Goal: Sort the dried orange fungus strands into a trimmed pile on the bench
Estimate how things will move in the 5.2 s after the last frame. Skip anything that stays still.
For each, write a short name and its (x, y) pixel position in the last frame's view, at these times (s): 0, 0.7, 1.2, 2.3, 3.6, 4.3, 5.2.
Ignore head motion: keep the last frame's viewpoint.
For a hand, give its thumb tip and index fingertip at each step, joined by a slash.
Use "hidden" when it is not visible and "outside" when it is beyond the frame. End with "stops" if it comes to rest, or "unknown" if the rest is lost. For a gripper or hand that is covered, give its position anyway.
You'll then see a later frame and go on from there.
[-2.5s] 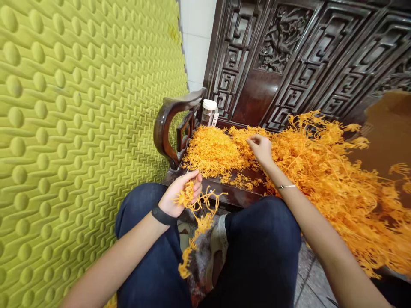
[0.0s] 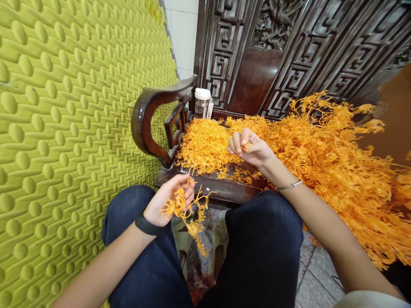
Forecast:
branched orange fungus strand: (189, 214) (189, 213) (189, 214) (188, 213) (188, 214) (188, 213) (197, 201)
small orange fungus tuft: (247, 146) (244, 142) (248, 136) (272, 161) (234, 140) hidden hidden
left hand: (190, 177)/(192, 187) (190, 177)/(192, 186) (188, 177)/(192, 186) (188, 176)/(191, 186) (187, 176)/(190, 186) (190, 176)/(191, 186) (201, 186)/(202, 172)
right hand: (244, 148)/(246, 145) (245, 147)/(239, 142) (248, 137)/(245, 142) (279, 160)/(244, 178) (233, 136)/(235, 141) (236, 131)/(225, 138) (203, 191)/(197, 186)

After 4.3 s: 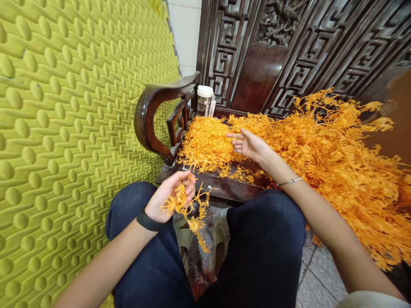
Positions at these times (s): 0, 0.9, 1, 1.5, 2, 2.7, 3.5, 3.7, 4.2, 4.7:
branched orange fungus strand: (190, 210) (199, 198) (198, 200) (194, 206) (193, 208) (196, 209) (189, 226) (188, 220) (200, 202) (199, 205)
left hand: (192, 173)/(193, 183) (203, 183)/(204, 169) (206, 187)/(205, 173) (209, 187)/(206, 188) (205, 184)/(202, 188) (205, 167)/(197, 177) (198, 191)/(191, 206) (198, 189)/(195, 197) (189, 198)/(196, 177) (197, 207)/(199, 173)
right hand: (239, 129)/(227, 135) (205, 188)/(200, 183) (205, 188)/(205, 182) (214, 177)/(213, 173) (205, 181)/(201, 180) (219, 153)/(210, 154) (253, 136)/(249, 133) (239, 142)/(237, 135) (235, 146)/(232, 140) (234, 143)/(231, 135)

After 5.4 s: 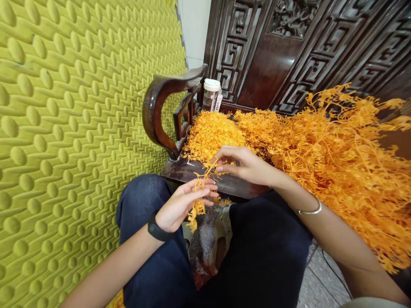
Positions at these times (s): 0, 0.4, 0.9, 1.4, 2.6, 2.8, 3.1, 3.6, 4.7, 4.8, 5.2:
branched orange fungus strand: (200, 195) (203, 196) (202, 199) (191, 200) (196, 200) (204, 202) (209, 206) (205, 207) (208, 202) (208, 201) (210, 196)
left hand: (211, 189)/(214, 180) (216, 193)/(211, 173) (214, 176)/(212, 186) (194, 175)/(197, 185) (190, 170)/(201, 173) (199, 179)/(205, 177) (206, 188)/(207, 183) (199, 197)/(205, 184) (210, 191)/(208, 187) (209, 191)/(207, 187) (210, 186)/(207, 182)
right hand: (217, 169)/(215, 168) (212, 184)/(214, 181) (215, 168)/(218, 167) (258, 124)/(260, 123) (200, 202)/(200, 196) (205, 203)/(211, 191) (211, 208)/(221, 187) (214, 205)/(218, 194) (218, 182)/(223, 179) (220, 179)/(225, 177) (222, 169)/(229, 168)

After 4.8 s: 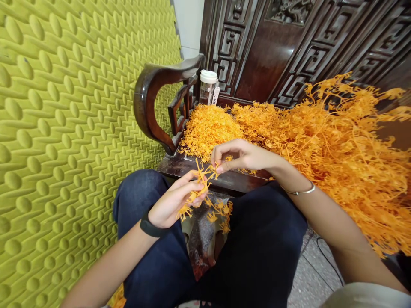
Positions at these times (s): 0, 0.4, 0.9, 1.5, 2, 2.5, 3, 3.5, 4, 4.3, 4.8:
branched orange fungus strand: (204, 195) (206, 190) (199, 195) (201, 195) (196, 198) (197, 203) (198, 195) (195, 197) (196, 189) (198, 188) (196, 197)
left hand: (205, 186)/(204, 181) (206, 180)/(203, 176) (199, 185)/(196, 182) (194, 197)/(202, 174) (196, 189)/(196, 168) (195, 194)/(195, 175) (195, 196)/(195, 177) (205, 196)/(201, 186) (199, 176)/(197, 174) (202, 176)/(200, 171) (198, 181)/(204, 182)
right hand: (217, 173)/(221, 171) (218, 163)/(226, 161) (256, 113)/(262, 113) (233, 133)/(234, 121) (200, 193)/(194, 196) (198, 191)/(195, 198) (198, 184)/(202, 180) (193, 183)/(195, 182) (201, 162)/(201, 168) (215, 140)/(217, 142) (230, 126)/(233, 123)

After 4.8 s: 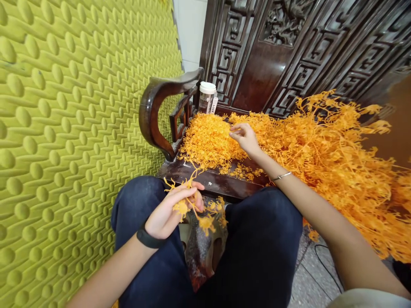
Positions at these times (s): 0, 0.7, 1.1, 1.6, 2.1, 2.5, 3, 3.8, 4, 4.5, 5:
branched orange fungus strand: (195, 204) (198, 198) (196, 199) (200, 201) (201, 202) (201, 203) (202, 204) (203, 206) (191, 229) (189, 222) (209, 162)
left hand: (197, 188)/(203, 189) (197, 184)/(202, 185) (197, 184)/(202, 198) (199, 174)/(202, 189) (197, 171)/(201, 184) (196, 172)/(201, 184) (196, 170)/(201, 183) (193, 175)/(194, 190) (179, 196)/(179, 214) (191, 200)/(195, 217) (219, 126)/(219, 149)
right hand: (227, 135)/(230, 132) (199, 222)/(206, 196) (197, 183)/(203, 190) (200, 169)/(208, 177) (198, 164)/(206, 172) (198, 165)/(206, 170) (201, 161)/(207, 168) (236, 133)/(238, 138) (285, 118)/(284, 127) (261, 132)/(263, 130) (242, 120)/(243, 113)

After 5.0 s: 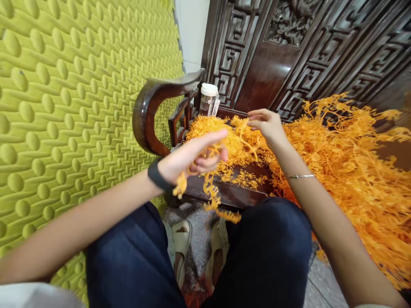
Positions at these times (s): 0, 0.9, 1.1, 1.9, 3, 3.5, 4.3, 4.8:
branched orange fungus strand: (212, 175) (208, 167) (214, 163) (210, 196) (209, 199) (204, 197) (210, 210) (214, 186)
left hand: (223, 133)/(224, 161) (201, 110)/(215, 137) (211, 123)/(220, 147) (229, 192)/(223, 191) (216, 201)/(205, 209) (210, 197)/(202, 204) (209, 229)/(212, 222) (220, 199)/(221, 189)
right hand: (247, 125)/(248, 117) (212, 172)/(231, 170) (200, 192)/(224, 189) (228, 192)/(227, 194) (231, 206)/(244, 206) (230, 199)/(241, 201) (243, 130)/(239, 131) (232, 138)/(234, 130)

